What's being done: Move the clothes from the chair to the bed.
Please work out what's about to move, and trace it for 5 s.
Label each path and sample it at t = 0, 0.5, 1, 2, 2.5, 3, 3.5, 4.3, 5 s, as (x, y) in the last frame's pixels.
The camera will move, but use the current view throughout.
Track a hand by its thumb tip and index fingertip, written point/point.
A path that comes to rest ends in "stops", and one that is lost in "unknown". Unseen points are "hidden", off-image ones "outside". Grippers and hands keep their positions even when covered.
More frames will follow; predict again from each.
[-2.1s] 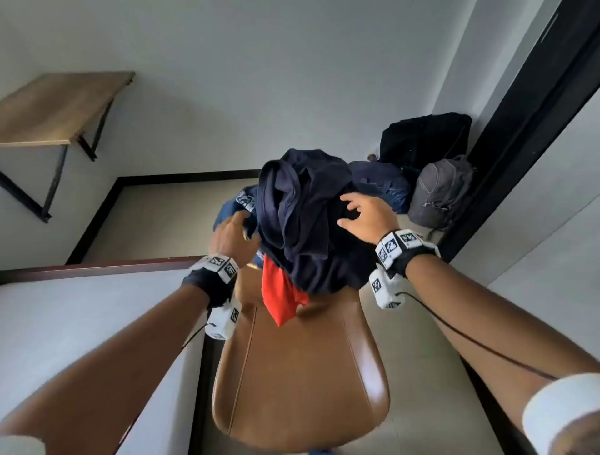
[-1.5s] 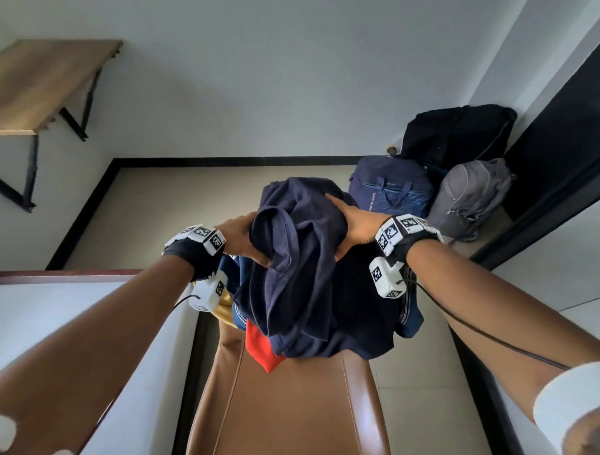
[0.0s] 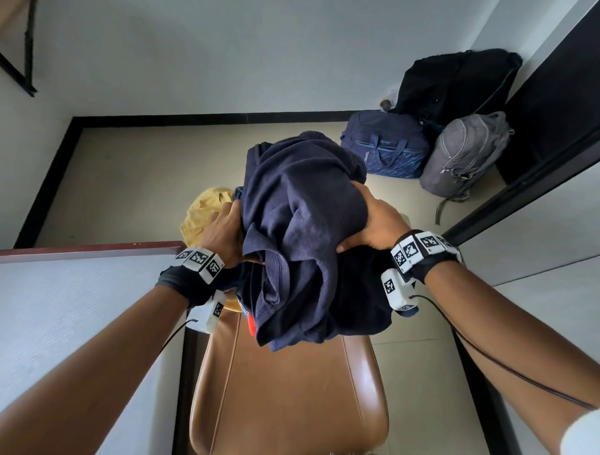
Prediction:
pile of mixed clothes: (302, 244) (299, 248) (310, 254) (304, 273) (296, 278) (292, 280) (273, 322) outside outside
navy blue shorts: (300, 230) (296, 236) (293, 248) (283, 272) (280, 287) (276, 290) (260, 353) outside outside
left hand: (271, 259)/(246, 210) (244, 254)/(239, 185) (283, 238)/(272, 174) (261, 244)/(258, 189) (260, 268)/(260, 190) (242, 246)/(250, 219) (236, 317)/(249, 289) outside unknown
right hand: (334, 250)/(345, 181) (340, 257)/(352, 178) (341, 231)/(308, 142) (321, 256)/(276, 175) (306, 266)/(282, 210) (300, 269)/(281, 210) (292, 341)/(269, 295) outside unknown

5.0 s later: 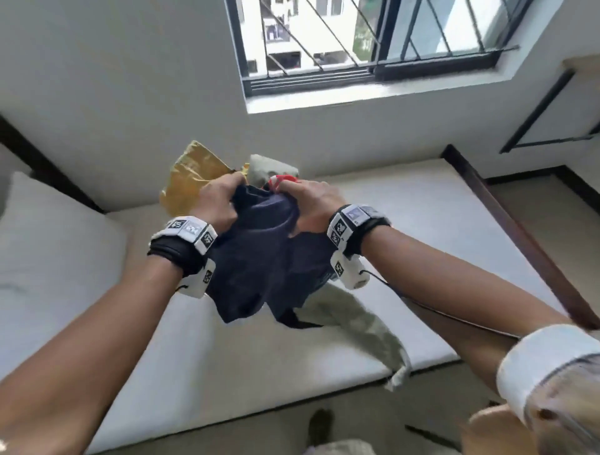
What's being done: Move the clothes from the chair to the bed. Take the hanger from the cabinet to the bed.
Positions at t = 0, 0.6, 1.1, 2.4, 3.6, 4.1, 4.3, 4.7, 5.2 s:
pile of mixed clothes: (262, 239) (261, 271) (261, 271) (248, 272) hidden hidden hidden hidden hidden
navy blue shorts: (255, 249) (243, 314) stops
left hand: (229, 206)/(245, 189) (280, 315)/(282, 303) (334, 326)/(345, 310) (210, 298)/(213, 290) outside outside unknown
right hand: (287, 238)/(276, 190) (330, 312)/(327, 300) (372, 347)/(374, 334) (254, 296)/(255, 296) outside outside unknown

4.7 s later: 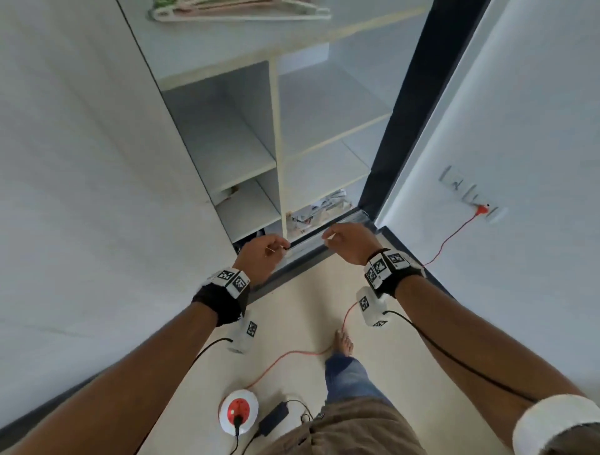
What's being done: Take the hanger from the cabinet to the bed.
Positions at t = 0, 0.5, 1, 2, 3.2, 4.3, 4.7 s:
bunch of coloured hangers: (234, 9) (234, 9) (234, 9) (240, 20) outside outside outside
left hand: (283, 251)/(289, 249) (325, 47)/(330, 40) (266, 3)/(255, 1) (278, 48)/(261, 32) (279, 62)/(297, 40) (488, 298)/(492, 299) outside/(599, 430)
right hand: (328, 240)/(322, 242) (368, 48)/(363, 48) outside (291, 14)/(289, 9) (357, 1)/outside outside outside

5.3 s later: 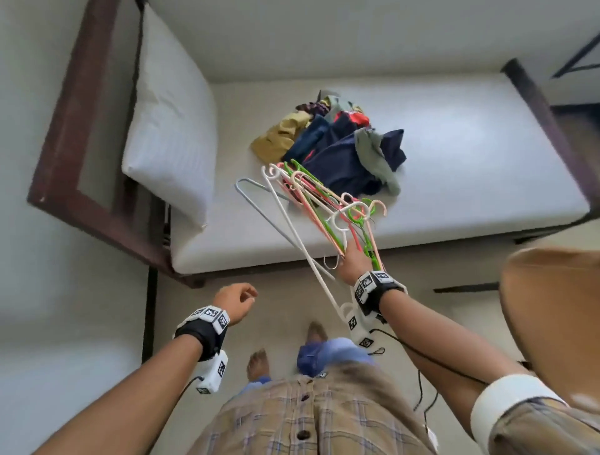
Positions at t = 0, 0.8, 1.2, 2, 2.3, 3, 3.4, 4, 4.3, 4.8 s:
bunch of coloured hangers: (319, 214) (473, 178) (468, 144) (466, 101) (465, 102) (429, 96) (415, 99) (415, 100) (421, 99) (434, 94)
left hand: (252, 300)/(256, 298) (398, 205)/(399, 205) (425, 163)/(424, 163) (430, 133)/(420, 115) (427, 138)/(415, 120) (426, 138)/(415, 121) (427, 139)/(419, 117) (428, 138)/(421, 115) (429, 138)/(423, 116) (422, 126)/(414, 123)
right hand: (342, 260)/(344, 245) (490, 209)/(491, 204) (483, 167)/(486, 167) (478, 116)/(480, 110) (476, 117)/(473, 112) (447, 96)/(439, 97) (437, 102)/(427, 99) (436, 103)/(428, 97) (441, 104)/(436, 96) (440, 105)/(436, 105)

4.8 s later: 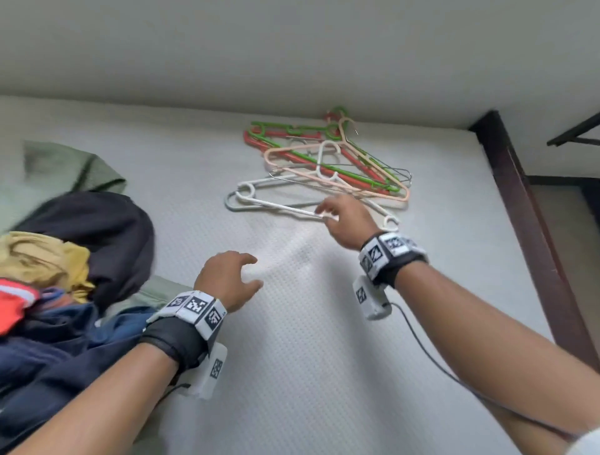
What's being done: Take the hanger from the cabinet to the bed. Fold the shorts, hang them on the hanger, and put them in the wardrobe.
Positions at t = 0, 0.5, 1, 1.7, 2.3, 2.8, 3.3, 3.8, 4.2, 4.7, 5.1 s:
navy blue shorts: outside outside outside (39, 401) outside hidden hidden hidden outside outside outside
left hand: (262, 278)/(255, 257) outside outside outside unknown
right hand: (324, 219)/(316, 214) (63, 288)/(52, 280) outside outside/(21, 396) unknown

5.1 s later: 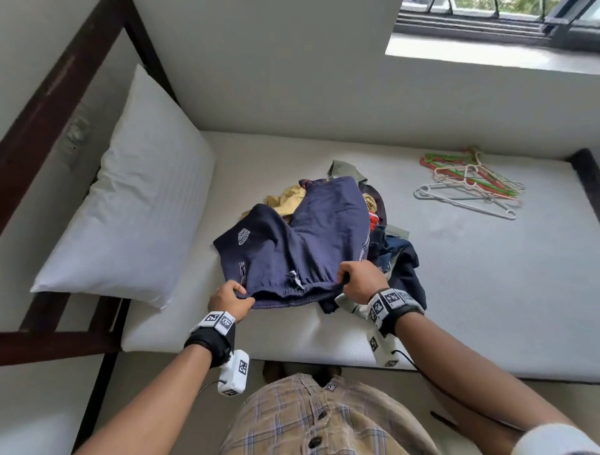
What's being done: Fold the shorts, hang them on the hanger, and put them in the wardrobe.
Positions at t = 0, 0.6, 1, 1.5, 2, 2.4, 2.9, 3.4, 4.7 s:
navy blue shorts: (300, 246) (299, 266) (299, 260) (309, 261) (278, 212) (280, 149) (298, 237) (291, 230) (475, 371)
left hand: (253, 299)/(245, 296) (229, 305)/(227, 301) (236, 299)/(241, 301) (237, 282)/(235, 279) (165, 189)/(173, 175) (195, 159)/(204, 146) (244, 287)/(249, 274) (274, 267)/(266, 239) (445, 315)/(464, 318)
right hand: (352, 285)/(341, 283) (333, 318)/(332, 313) (302, 326)/(316, 307) (319, 306)/(317, 292) (378, 156)/(373, 154) (364, 150)/(352, 134) (357, 275)/(354, 257) (281, 252)/(276, 238) (530, 320)/(530, 335)

